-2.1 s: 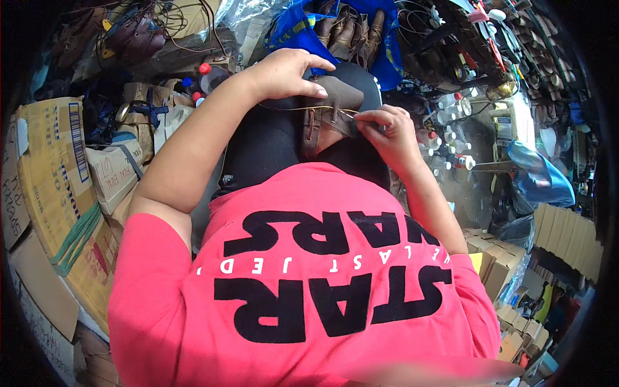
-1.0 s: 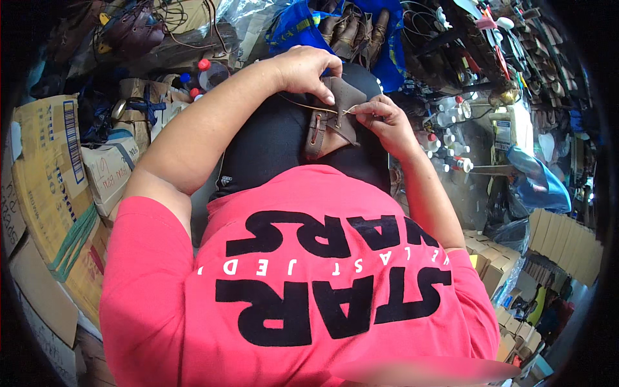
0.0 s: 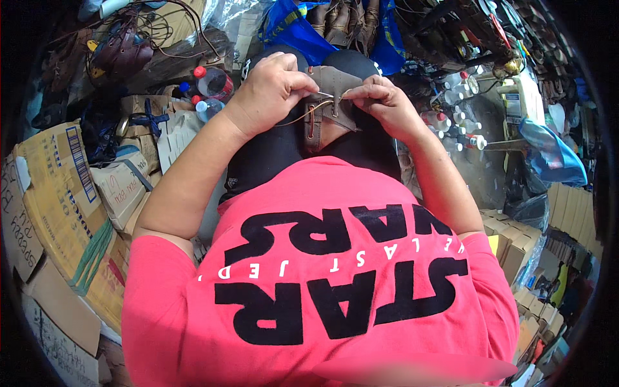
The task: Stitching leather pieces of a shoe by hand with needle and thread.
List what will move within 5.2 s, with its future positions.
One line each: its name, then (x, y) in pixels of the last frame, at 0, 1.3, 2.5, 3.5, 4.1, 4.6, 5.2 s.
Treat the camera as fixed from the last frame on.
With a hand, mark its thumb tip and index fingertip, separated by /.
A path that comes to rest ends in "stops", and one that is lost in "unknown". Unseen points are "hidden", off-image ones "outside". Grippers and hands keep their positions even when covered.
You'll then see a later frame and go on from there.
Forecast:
tan thread with needles: (319, 104) (318, 105) (334, 95) (330, 114) (326, 113) stops
left hand: (304, 91)/(315, 87) (309, 93)/(313, 92) (297, 77)/(315, 53) (326, 103)/(325, 78) (327, 103)/(327, 78) (327, 103)/(326, 78) (325, 96)/(329, 68)
right hand: (356, 105)/(345, 95) (349, 107)/(347, 102) (368, 79)/(355, 65) (365, 118)/(362, 110) (362, 115)/(354, 108) (351, 113)/(346, 106) (345, 117)/(345, 108)

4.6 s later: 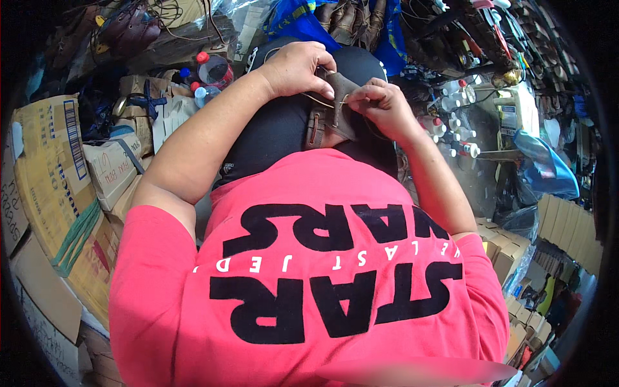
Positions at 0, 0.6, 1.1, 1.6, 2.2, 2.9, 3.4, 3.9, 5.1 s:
left hand: (329, 96)/(329, 71) (327, 88)/(333, 62) (304, 100)/(312, 98) (305, 104)/(314, 101) (317, 105)/(318, 99) (310, 100)/(312, 101) (233, 36)/(239, 40) (289, 76)/(298, 56) (323, 92)/(330, 69)
right hand: (352, 108)/(347, 101) (345, 110)/(346, 102) (359, 108)/(345, 102) (357, 106)/(344, 98) (342, 107)/(341, 95) (354, 106)/(353, 100) (423, 59)/(411, 62) (401, 106)/(395, 95) (354, 100)/(350, 94)

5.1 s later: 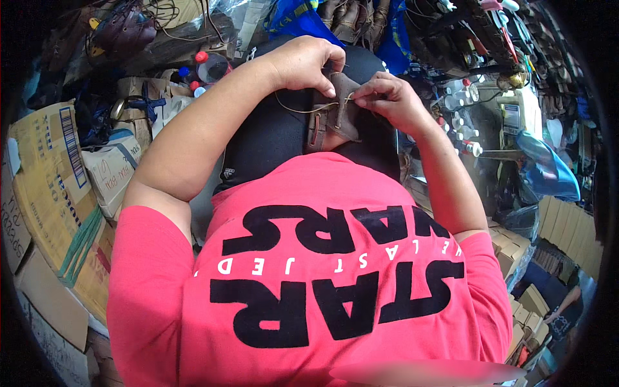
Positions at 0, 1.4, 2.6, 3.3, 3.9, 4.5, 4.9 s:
left hand: (326, 94)/(333, 70) (304, 100)/(318, 97) (311, 100)/(325, 96) (318, 100)/(329, 94) (314, 103)/(319, 95) (307, 103)/(303, 98) (289, 97)/(299, 96)
right hand: (358, 103)/(353, 96) (358, 105)/(346, 96) (370, 97)/(368, 92) (365, 68)/(357, 60) (348, 106)/(346, 95) (355, 101)/(359, 100) (370, 104)/(369, 102)

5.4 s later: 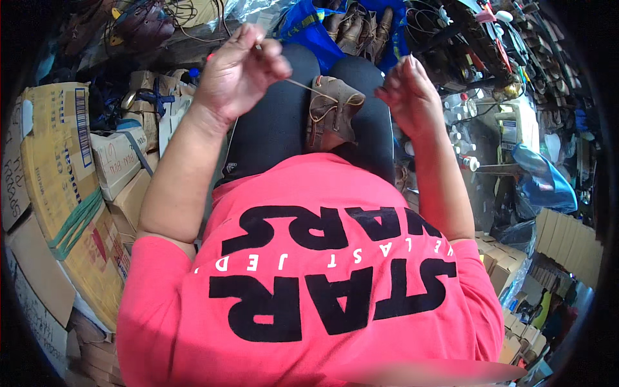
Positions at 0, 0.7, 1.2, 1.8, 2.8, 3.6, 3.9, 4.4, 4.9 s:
brown leather shoe: (332, 113) (332, 123) (337, 124) (336, 125) (332, 124) stops
tan thread with needles: (335, 101) (339, 116) (341, 116) (336, 116) (328, 116) (331, 116) (333, 115) (331, 114) (339, 108)
left hand: (246, 35)/(251, 44) (327, 105)/(341, 87) (333, 107)/(340, 91) (333, 106)/(340, 90) (332, 99)/(338, 85) (314, 106)/(319, 105) (313, 109)/(325, 109) (319, 110)/(324, 103) (318, 108)/(315, 103)
right hand: (410, 67)/(404, 75) (359, 110)/(354, 94) (377, 128)/(372, 119) (369, 122)/(367, 114) (349, 118)/(354, 113) (359, 115)/(349, 108) (360, 118)/(350, 108) (350, 116)/(348, 105) (359, 114)/(366, 112)

